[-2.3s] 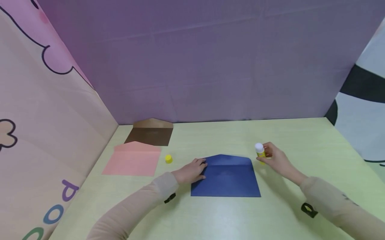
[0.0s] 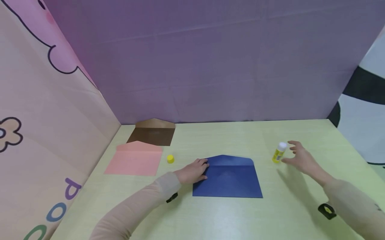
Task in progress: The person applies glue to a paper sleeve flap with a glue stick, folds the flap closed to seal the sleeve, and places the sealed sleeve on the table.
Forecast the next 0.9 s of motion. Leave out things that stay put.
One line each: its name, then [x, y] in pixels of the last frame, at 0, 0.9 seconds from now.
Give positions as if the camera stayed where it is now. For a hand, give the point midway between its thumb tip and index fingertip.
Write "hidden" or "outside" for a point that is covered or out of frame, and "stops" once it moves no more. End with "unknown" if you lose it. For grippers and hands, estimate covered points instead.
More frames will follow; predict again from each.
right hand: [286, 151] [251, 158]

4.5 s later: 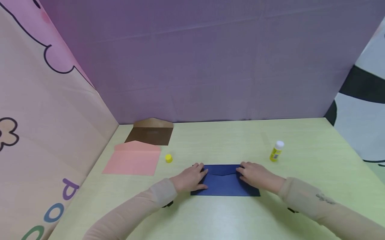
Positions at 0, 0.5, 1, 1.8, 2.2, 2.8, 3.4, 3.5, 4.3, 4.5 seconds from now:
left hand: [209, 179] [209, 179] [209, 179] [209, 179] [209, 179] [209, 179] [208, 179] [208, 179] [208, 189] [206, 192]
right hand: [240, 175] [221, 179] [216, 183] unknown

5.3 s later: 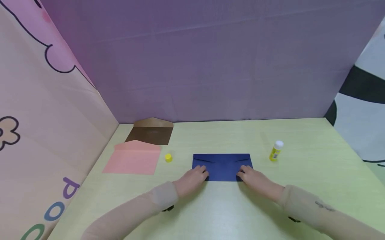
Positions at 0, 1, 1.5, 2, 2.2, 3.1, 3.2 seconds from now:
dark blue envelope: [223, 167] [221, 143] [221, 138] stops
left hand: [206, 177] [207, 151] [207, 146] [206, 144] [207, 143] [205, 147] [203, 147]
right hand: [242, 177] [236, 149] [235, 144] [234, 142] [235, 142] [232, 149] [232, 151]

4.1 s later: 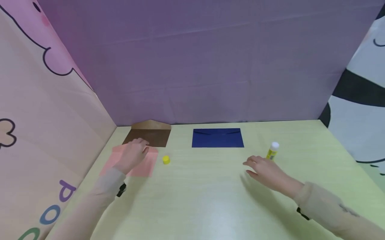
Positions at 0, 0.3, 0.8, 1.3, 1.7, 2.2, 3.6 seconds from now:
left hand: [149, 147] [134, 148] [121, 156] [117, 162] [116, 164] [113, 165] [106, 166]
right hand: [247, 168] [251, 175] [258, 178] stops

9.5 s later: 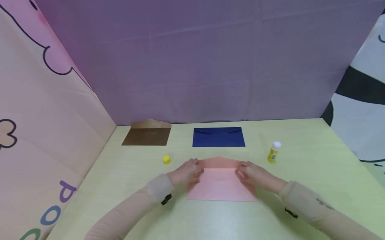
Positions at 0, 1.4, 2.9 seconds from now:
right hand: [242, 179] [239, 172] [271, 163]

